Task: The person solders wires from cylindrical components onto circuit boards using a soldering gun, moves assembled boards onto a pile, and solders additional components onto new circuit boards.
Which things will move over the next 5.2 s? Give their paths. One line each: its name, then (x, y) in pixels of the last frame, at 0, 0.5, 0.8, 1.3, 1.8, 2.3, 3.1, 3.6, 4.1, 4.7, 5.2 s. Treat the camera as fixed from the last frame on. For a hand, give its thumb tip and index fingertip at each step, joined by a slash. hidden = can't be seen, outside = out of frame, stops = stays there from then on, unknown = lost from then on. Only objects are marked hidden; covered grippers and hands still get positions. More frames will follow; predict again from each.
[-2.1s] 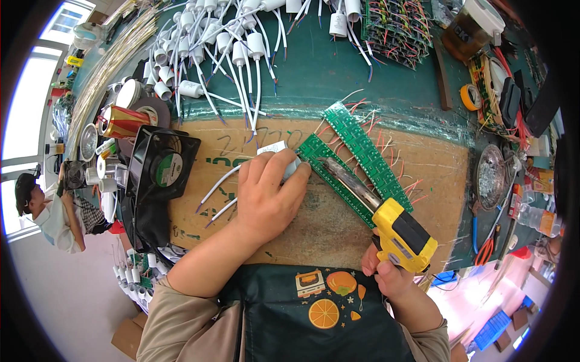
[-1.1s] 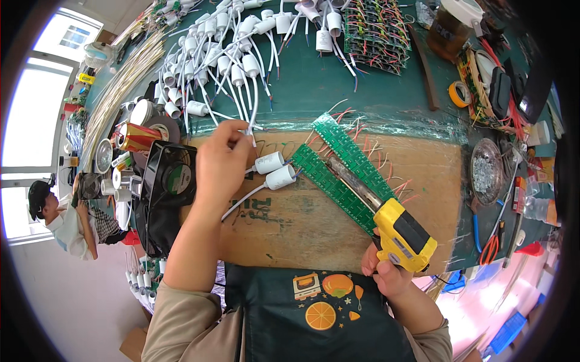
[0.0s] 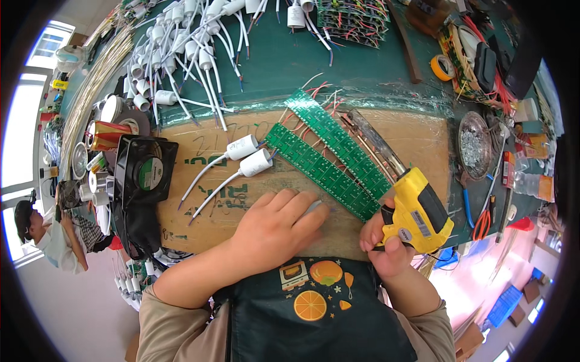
yellow soldering gun: (412, 201) (409, 202) (404, 205) (395, 215) (380, 219) (379, 216) (380, 213) (378, 209) (386, 210) (391, 211) (396, 211)
white cylindrical component with wires: (313, 209) (274, 185) (271, 178) (278, 176) (275, 175) (277, 174) (278, 174) (278, 172) (278, 173) (277, 173) (277, 180)
left hand: (311, 233)/(320, 209) (286, 196)/(294, 181) (282, 186)/(288, 174) (282, 171)/(279, 167) (286, 168)/(279, 167) (284, 166)/(279, 167) stops
right hand: (393, 244)/(385, 194) (390, 245)/(382, 195) (385, 248)/(377, 199) (379, 257)/(371, 206) (359, 263)/(360, 223) (360, 257)/(360, 226) (360, 254)/(358, 217) (360, 251)/(358, 224) (371, 252)/(364, 211) unknown

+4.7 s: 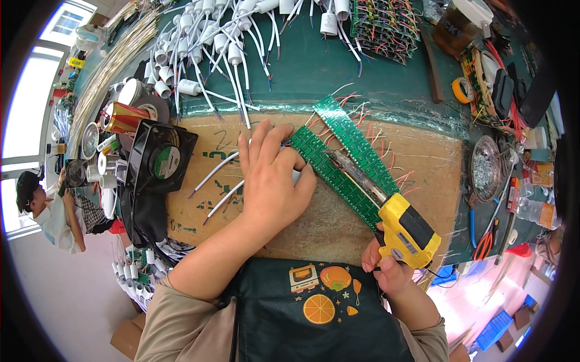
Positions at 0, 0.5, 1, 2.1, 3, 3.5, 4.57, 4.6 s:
yellow soldering gun: (403, 223) (406, 225) (403, 223) (416, 222) (423, 221) (416, 224) (395, 237) (395, 237)
white cylindrical component with wires: (295, 176) (294, 183) (293, 141) stops
white cylindrical component with wires: (235, 52) (235, 52) hidden (220, 29) (307, 203) (287, 183) (296, 179) (296, 179)
white cylindrical component with wires: hidden hidden hidden outside (288, 245) stops
left hand: (301, 169)/(296, 166) (271, 211)/(278, 185) (254, 71)/(256, 59) (197, 55)/(185, 44) (312, 214)/(310, 186) (297, 191)/(307, 180) (307, 186)/(314, 174) (307, 185)/(314, 174)

